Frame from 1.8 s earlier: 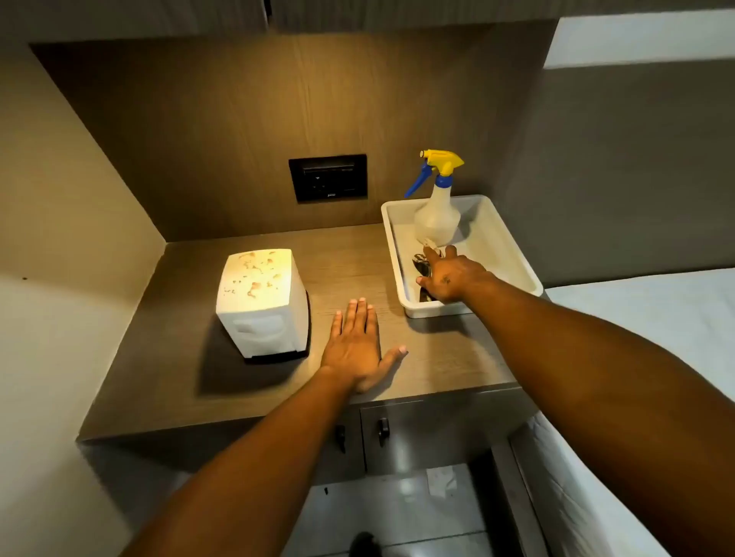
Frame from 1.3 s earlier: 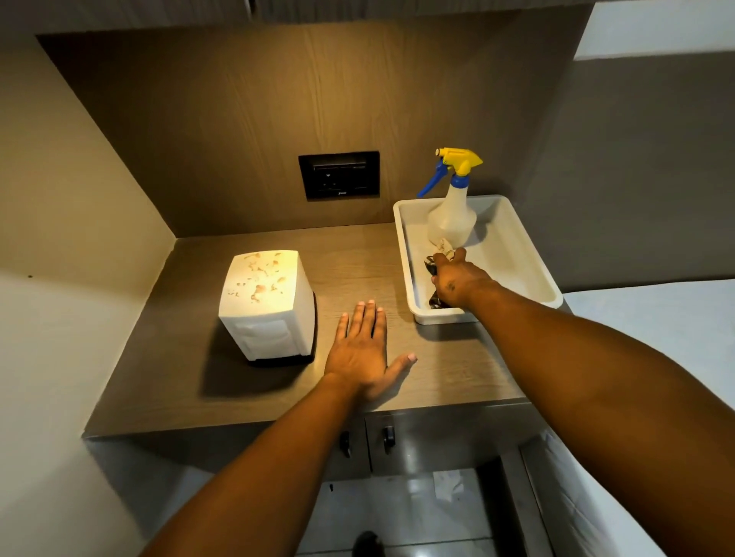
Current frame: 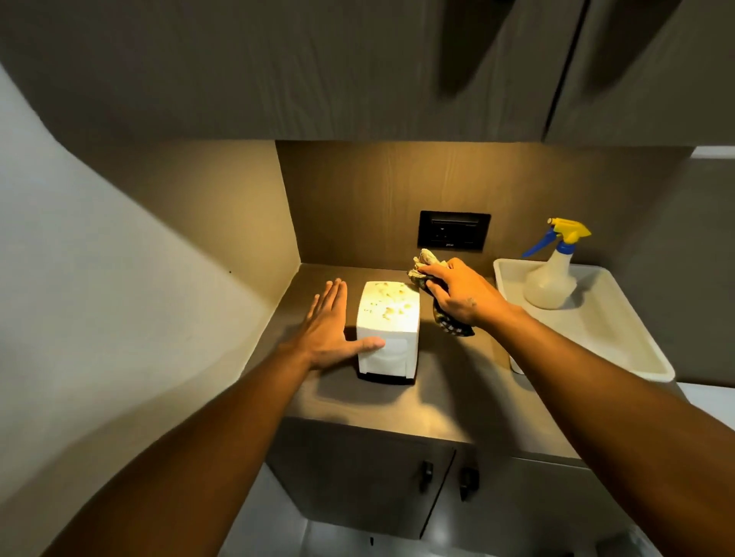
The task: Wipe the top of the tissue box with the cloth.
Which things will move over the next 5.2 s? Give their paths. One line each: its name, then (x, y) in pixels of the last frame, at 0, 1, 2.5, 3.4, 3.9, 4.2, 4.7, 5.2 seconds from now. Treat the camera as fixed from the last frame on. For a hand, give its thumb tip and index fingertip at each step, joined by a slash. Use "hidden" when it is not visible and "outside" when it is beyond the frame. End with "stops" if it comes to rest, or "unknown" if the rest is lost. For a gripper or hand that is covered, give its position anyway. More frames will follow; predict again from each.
checkered cloth: (435, 292) (400, 284) (390, 284) (420, 299) (428, 314) (431, 290) (406, 277) (409, 274)
left hand: (386, 340)/(344, 280) (393, 352)/(373, 295) stops
right hand: (428, 280)/(421, 263) (397, 285)/(386, 269) (389, 290)/(377, 276) (426, 314)/(407, 301) (434, 336)/(411, 325) (439, 312)/(421, 300) (400, 280)/(389, 272) (406, 273)/(397, 270)

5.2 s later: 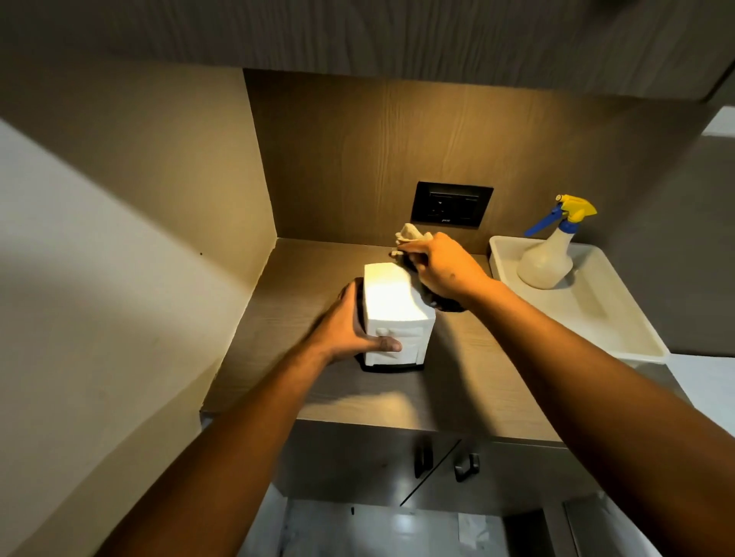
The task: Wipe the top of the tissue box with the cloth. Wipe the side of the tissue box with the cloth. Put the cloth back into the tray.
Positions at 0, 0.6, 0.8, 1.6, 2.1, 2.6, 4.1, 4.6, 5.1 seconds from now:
checkered cloth: (413, 255) (425, 388) (432, 381) (425, 324) (423, 318) (418, 339) (403, 317) (429, 335) (534, 325)
left hand: (404, 348)/(371, 279) (412, 283)/(390, 253) (421, 288)/(405, 255) (410, 289)/(395, 255) (410, 289)/(394, 255) (408, 288)/(394, 255) (375, 275)/(379, 254) (388, 273)/(387, 254) (403, 272)/(393, 246)
right hand: (411, 254)/(398, 250) (438, 367)/(437, 349) (448, 363)/(450, 343) (441, 299)/(435, 289) (434, 292)/(433, 277) (437, 316)/(436, 301) (406, 358)/(398, 315) (433, 308)/(430, 296) (548, 289)/(540, 277)

